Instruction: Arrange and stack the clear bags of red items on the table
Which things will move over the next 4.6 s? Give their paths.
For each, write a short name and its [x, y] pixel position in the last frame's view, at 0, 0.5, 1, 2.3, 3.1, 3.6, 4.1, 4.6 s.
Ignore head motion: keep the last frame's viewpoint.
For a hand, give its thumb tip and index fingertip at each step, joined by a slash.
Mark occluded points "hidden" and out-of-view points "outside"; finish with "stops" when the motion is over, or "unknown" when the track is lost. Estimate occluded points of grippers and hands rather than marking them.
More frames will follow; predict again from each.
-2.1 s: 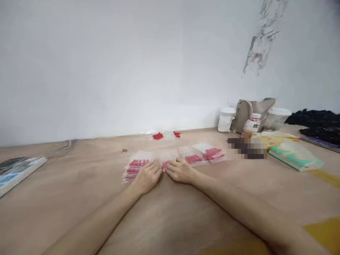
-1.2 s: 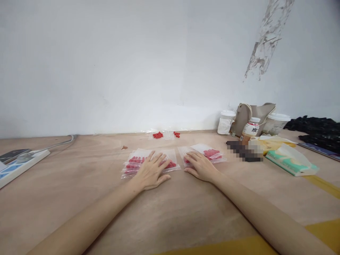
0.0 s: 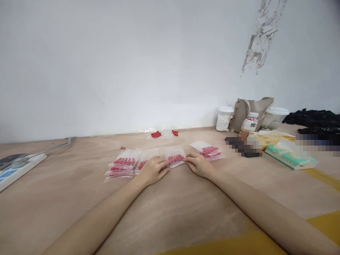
clear bag of red items: [175, 157] [175, 156] [173, 156] [173, 155] [152, 158] hidden hidden hidden
clear bag of red items: [206, 148] [206, 148] [206, 148] [202, 148] [177, 154] [178, 155] [176, 156] [175, 156]
left hand: [169, 168]/[170, 165] [167, 164]/[167, 167] [168, 165]/[166, 168] [163, 161]/[165, 161] [166, 172]/[170, 164] [175, 165]/[176, 164] [167, 164]/[168, 166] [168, 163]/[168, 167]
right hand: [187, 161]/[182, 162] [184, 163]/[182, 163] [171, 164]/[174, 167] [204, 154]/[205, 149] [175, 164]/[173, 162] [187, 164]/[183, 160] [187, 163]/[183, 163] [176, 165]/[176, 164]

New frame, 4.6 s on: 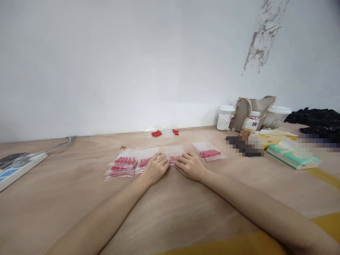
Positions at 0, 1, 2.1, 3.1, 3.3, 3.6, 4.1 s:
clear bag of red items: [175, 156] [179, 157] [183, 156] [180, 162] [180, 162] hidden hidden
clear bag of red items: [207, 150] [207, 150] [199, 147] [176, 154] stops
left hand: [168, 163]/[169, 167] [170, 165]/[169, 170] [178, 168]/[179, 161] [168, 162]/[169, 164] [166, 161]/[168, 163] [168, 162]/[167, 166] [170, 163]/[169, 168]
right hand: [177, 165]/[176, 164] [194, 160]/[194, 163] [199, 143]/[195, 141] [187, 160]/[183, 161] [189, 160]/[185, 161] [182, 162]/[181, 163] [175, 163]/[176, 165]

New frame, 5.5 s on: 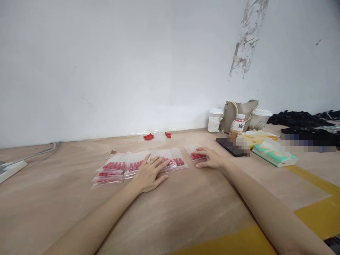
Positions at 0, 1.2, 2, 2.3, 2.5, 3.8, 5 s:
small stack of clear bags of red items: [136, 164] [136, 164] [136, 164] [136, 164] [136, 164] [136, 164] [150, 161]
clear bag of red items: [171, 159] [158, 158] [157, 157] [157, 157] [157, 157] [157, 157] [166, 158]
clear bag of red items: [196, 154] [174, 157] [174, 156] [174, 157] [173, 157] [176, 158] [183, 155]
left hand: [167, 176]/[170, 162] [167, 171]/[169, 163] [166, 166]/[169, 166] [164, 166]/[167, 166] [164, 166]/[166, 167] [169, 168]/[168, 170] [155, 174]/[155, 161]
right hand: [198, 167]/[194, 154] [182, 172]/[179, 156] [186, 164]/[179, 159] [186, 161]/[182, 162] [184, 162]/[182, 162] [188, 161]/[190, 164] [172, 168]/[167, 160]

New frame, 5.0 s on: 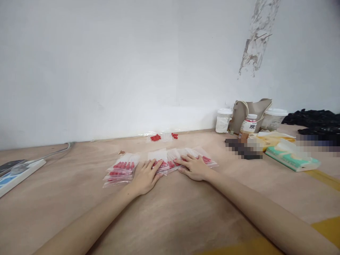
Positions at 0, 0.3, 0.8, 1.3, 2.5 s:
small stack of clear bags of red items: [158, 161] [181, 157] stops
clear bag of red items: [173, 159] [197, 155] hidden hidden hidden
clear bag of red items: [191, 156] [214, 154] [221, 155] stops
clear bag of red items: [125, 163] [125, 163] [127, 163] [135, 164] [161, 162]
left hand: [162, 174]/[162, 161] [187, 168]/[184, 155] [126, 175]/[128, 163] [134, 167]/[135, 170] [157, 171]/[158, 171]
right hand: [179, 168]/[175, 161] [202, 163]/[196, 156] [186, 167]/[183, 158] [205, 157]/[201, 155] [172, 166]/[173, 169]

